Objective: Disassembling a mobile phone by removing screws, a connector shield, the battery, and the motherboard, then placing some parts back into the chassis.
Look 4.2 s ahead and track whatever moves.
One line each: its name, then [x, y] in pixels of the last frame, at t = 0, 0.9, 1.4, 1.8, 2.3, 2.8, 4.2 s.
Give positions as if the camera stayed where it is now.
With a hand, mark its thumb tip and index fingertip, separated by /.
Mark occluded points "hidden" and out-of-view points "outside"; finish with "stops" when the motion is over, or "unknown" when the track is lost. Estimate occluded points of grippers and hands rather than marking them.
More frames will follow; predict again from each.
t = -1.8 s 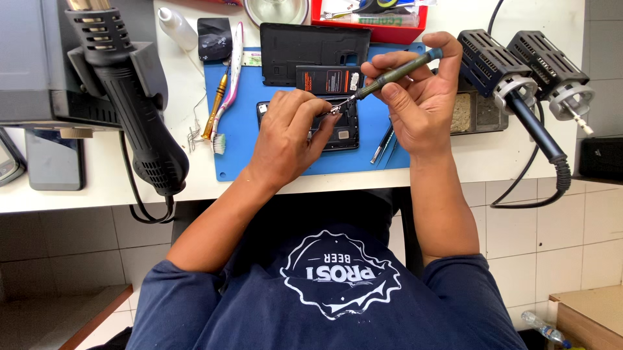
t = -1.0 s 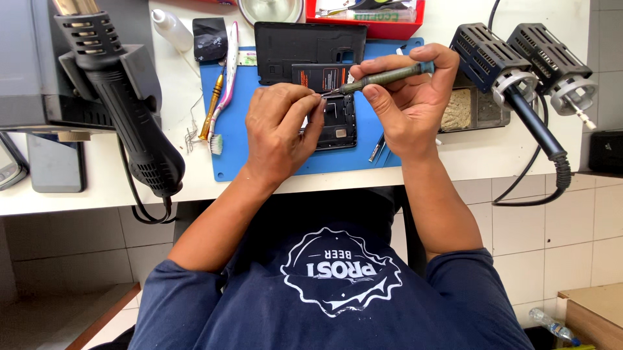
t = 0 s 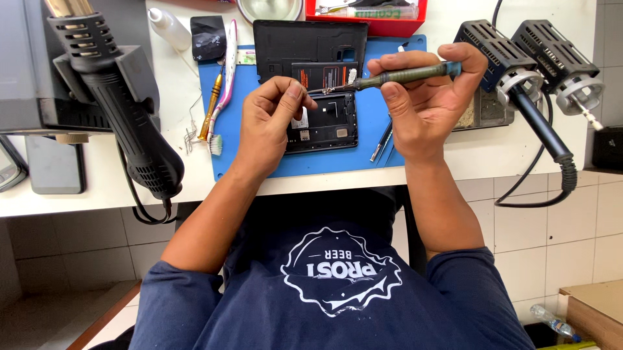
green precision screwdriver with blue cap: [401, 76] [397, 77] [399, 80] [400, 77] [407, 68] [406, 68] [387, 96]
left hand: [299, 86]/[304, 102] [304, 88]/[309, 104] [304, 87]/[311, 104] [303, 89]/[313, 101] [300, 90]/[311, 91] [302, 91]/[313, 94] [328, 113]/[325, 126]
right hand: [388, 84]/[439, 60] [383, 85]/[435, 58] [381, 90]/[438, 62] [384, 86]/[442, 51] [394, 67]/[452, 24] [394, 68]/[455, 20] [369, 113]/[423, 55]

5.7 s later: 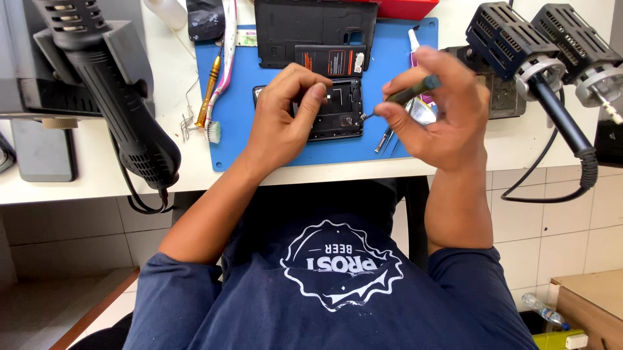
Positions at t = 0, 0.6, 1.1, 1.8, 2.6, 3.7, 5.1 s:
green precision screwdriver with blue cap: [404, 95] [392, 107] [381, 114] [383, 115] [378, 120] [382, 119] [384, 118]
left hand: [319, 86]/[330, 90] [294, 73]/[305, 61] [260, 57]/[266, 36] [266, 59]/[268, 36] [329, 113]/[353, 103] [246, 55]/[258, 39] [249, 53]/[264, 39]
right hand: [377, 105]/[418, 55] [367, 113]/[391, 79] [360, 125]/[382, 93] [362, 123]/[385, 91] [375, 124]/[375, 97] [366, 124]/[378, 97] [372, 126]/[382, 99]

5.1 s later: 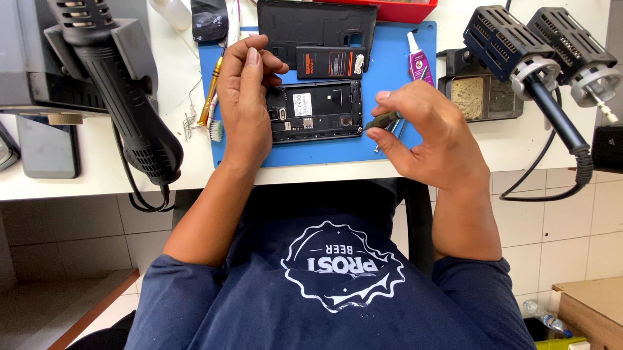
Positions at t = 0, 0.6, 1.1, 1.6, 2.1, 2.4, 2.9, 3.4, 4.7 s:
right hand: [371, 128]/[381, 101] [370, 127]/[380, 102] [378, 124]/[388, 98] [377, 129]/[381, 98] [371, 129]/[388, 100] [365, 128]/[392, 82] [367, 128]/[388, 93] [367, 125]/[392, 86] [361, 126]/[376, 102]

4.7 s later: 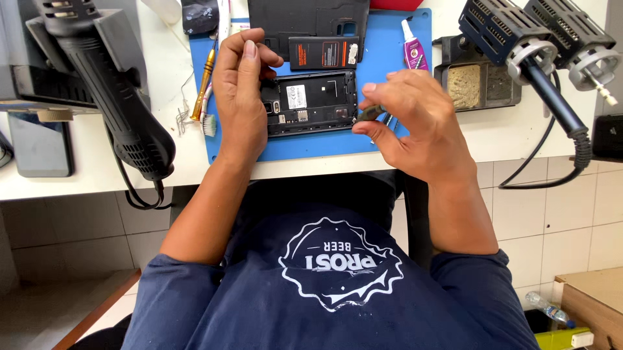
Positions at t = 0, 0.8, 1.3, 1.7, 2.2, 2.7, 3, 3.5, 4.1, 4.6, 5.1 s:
green precision screwdriver with blue cap: [371, 114] [394, 49] [391, 45] [390, 45] [388, 48] [390, 49] [389, 50] [382, 62] [378, 79] [403, 60] [399, 59]
bunch of tiny silver screws: hidden [330, 85] [327, 83] [326, 84] [323, 82] [327, 83] [326, 83] [335, 93] [335, 106] [338, 89] [325, 88]
left hand: [249, 50]/[263, 37] [240, 50]/[260, 44] [302, 79]/[310, 78] [317, 91]/[320, 88] [321, 88]/[320, 79] [323, 90]/[323, 80] [323, 90]/[322, 81] [323, 96]/[328, 93] [329, 104]/[329, 113] [294, 75]/[302, 87] [289, 86]/[294, 104]
right hand: [355, 118]/[369, 92] [380, 62]/outside [378, 55]/outside [376, 58]/outside [369, 58]/[423, 3] [368, 61]/outside [370, 63]/outside [362, 83]/[415, 9] [364, 104]/[408, 33] [390, 74]/[450, 10] [386, 72]/[445, 16]

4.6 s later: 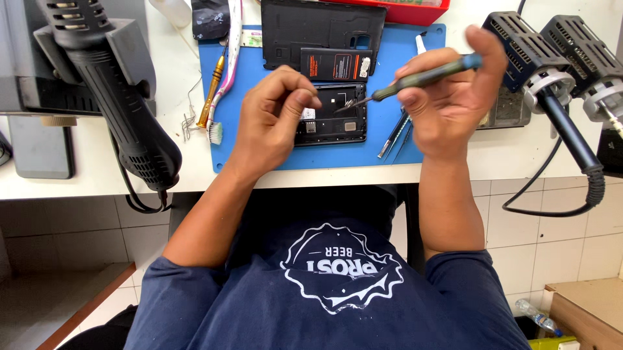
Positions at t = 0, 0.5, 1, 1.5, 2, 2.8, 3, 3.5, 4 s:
green precision screwdriver with blue cap: [419, 79] [414, 78] [414, 83] [409, 80] [406, 85] [415, 116] [412, 114] [407, 116] [388, 123]
bunch of tiny silver screws: [349, 103] [336, 101] [334, 104] [330, 101] [327, 102] [371, 125] [370, 126] [369, 126] hidden
left hand: [306, 88]/[313, 100] [300, 98]/[303, 115] [310, 100]/[316, 122] [306, 101]/[309, 121] [304, 102]/[309, 121] [295, 98]/[297, 112] [296, 96]/[296, 111] [294, 96]/[295, 111] [317, 106]/[322, 101]
right hand: [403, 92]/[471, 32] [400, 90]/[465, 38] [403, 93]/[469, 46] [392, 89]/[460, 44] [390, 95]/[460, 52] [401, 117]/[436, 88] [399, 115]/[430, 88] [396, 117]/[425, 90] [392, 127]/[391, 104]

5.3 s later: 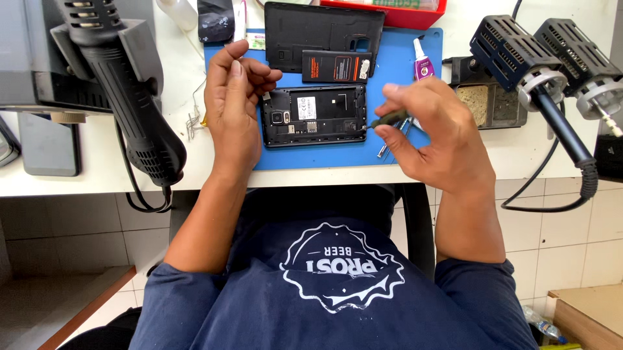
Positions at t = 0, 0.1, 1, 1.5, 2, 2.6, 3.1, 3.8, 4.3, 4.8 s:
green precision screwdriver with blue cap: [390, 119] [387, 119] [383, 122] [388, 119] [389, 117] [405, 103] [407, 92] [411, 104] [405, 100] [403, 88]
bunch of tiny silver screws: hidden hidden hidden hidden hidden [361, 122] [345, 112] [339, 117] [335, 114] [337, 111]
left hand: [237, 67]/[248, 48] [235, 68]/[248, 52] [247, 71]/[258, 54] [247, 69]/[259, 54] [252, 73]/[261, 55] [296, 90]/[299, 79] [335, 120]/[340, 110] [341, 119]/[333, 113] [335, 115]/[330, 109] [333, 115]/[334, 108]
right hand: [379, 124]/[388, 94] [383, 124]/[383, 95] [382, 127]/[379, 99] [379, 123]/[383, 104] [377, 120]/[389, 103] [391, 112]/[420, 73] [395, 103]/[443, 58] [401, 111]/[450, 102] [399, 106]/[446, 94] [389, 97]/[439, 52]

